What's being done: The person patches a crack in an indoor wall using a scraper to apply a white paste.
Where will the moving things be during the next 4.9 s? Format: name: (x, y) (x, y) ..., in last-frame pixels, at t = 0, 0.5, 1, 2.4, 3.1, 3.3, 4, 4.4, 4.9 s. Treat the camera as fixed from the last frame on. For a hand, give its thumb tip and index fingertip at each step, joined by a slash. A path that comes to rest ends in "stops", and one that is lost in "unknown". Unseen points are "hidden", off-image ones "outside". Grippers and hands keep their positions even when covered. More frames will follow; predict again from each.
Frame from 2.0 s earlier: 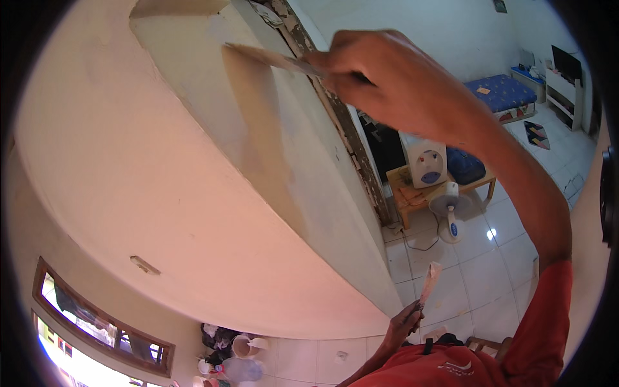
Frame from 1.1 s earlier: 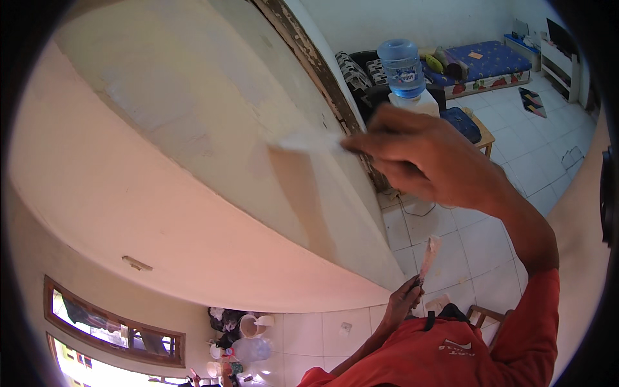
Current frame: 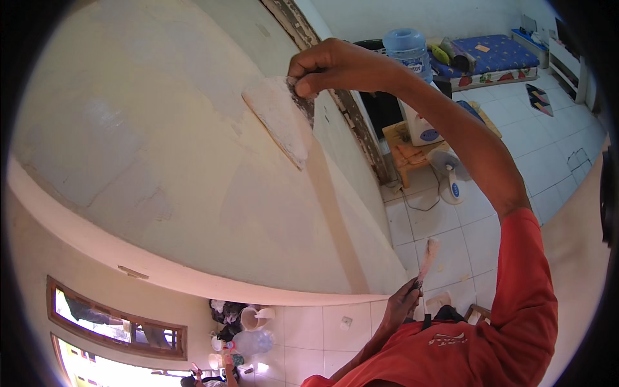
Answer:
wide scraper with dark handle: (293, 111) (317, 106) (309, 100) (340, 84) (239, 15) (302, 99) (320, 168) (357, 241) (348, 202)
narrow putty knife with white paste: (425, 267) (425, 267) (423, 267) (424, 264) (430, 269) (428, 270) (424, 273) (412, 287) (427, 279)
right hand: (296, 92)/(297, 90) (324, 87)/(324, 80) (313, 86)/(319, 78) (345, 76)/(354, 75) (285, 27)/(277, 11) (341, 124)/(324, 104) (340, 209)/(327, 156) (379, 262)/(362, 215) (320, 189)/(349, 219)

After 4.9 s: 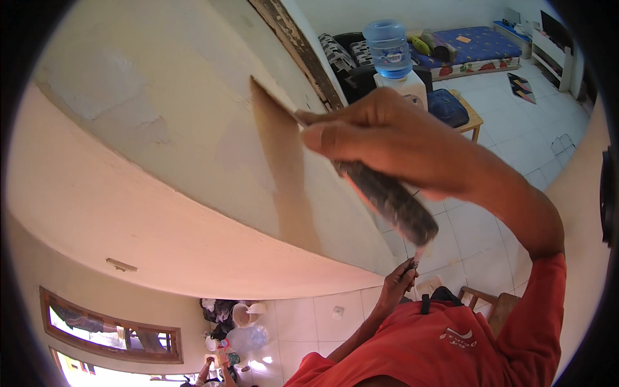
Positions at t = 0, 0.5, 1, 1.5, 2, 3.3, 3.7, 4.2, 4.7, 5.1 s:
wide scraper with dark handle: (334, 157) (356, 166) (487, 189) (469, 204) (410, 162) (365, 171) (295, 140) (323, 104) (357, 130) (344, 193)
narrow putty knife with white paste: (417, 257) (419, 240) (420, 217) (426, 213) (412, 219) (410, 236) (411, 241) (413, 236) (412, 236) (407, 247)
left hand: (411, 272)/(413, 260) (413, 269)/(415, 272) (415, 244)/(416, 229) (420, 243)/(418, 223) (409, 245)/(408, 230) (405, 259)/(404, 246) (405, 261)/(407, 250) (406, 261)/(406, 247) (405, 262)/(404, 249) (402, 265)/(402, 253)
right hand: (306, 142)/(335, 176) (367, 215)/(349, 167) (498, 218)/(493, 188) (482, 229)/(479, 200) (437, 191)/(421, 189) (393, 194)/(368, 162) (330, 184)/(304, 133) (338, 119)/(321, 105) (383, 165)/(353, 130) (386, 207)/(352, 172)

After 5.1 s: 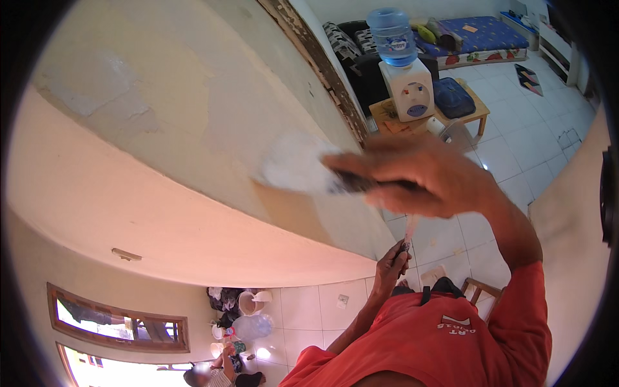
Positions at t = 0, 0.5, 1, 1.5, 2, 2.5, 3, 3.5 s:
wide scraper with dark handle: (334, 176) (334, 125) (373, 202) (344, 238) (330, 160) (360, 156) (319, 76) (321, 201)
narrow putty knife with white paste: (408, 235) (411, 232) (409, 250) (410, 247) (410, 244) (420, 235) (414, 232) (412, 232)
right hand: (375, 190)/(342, 156) (346, 143)/(333, 121) (380, 228)/(360, 191) (375, 265)/(342, 213) (352, 191)/(334, 158) (368, 180)/(350, 146) (370, 141)/(312, 70) (382, 228)/(327, 164)

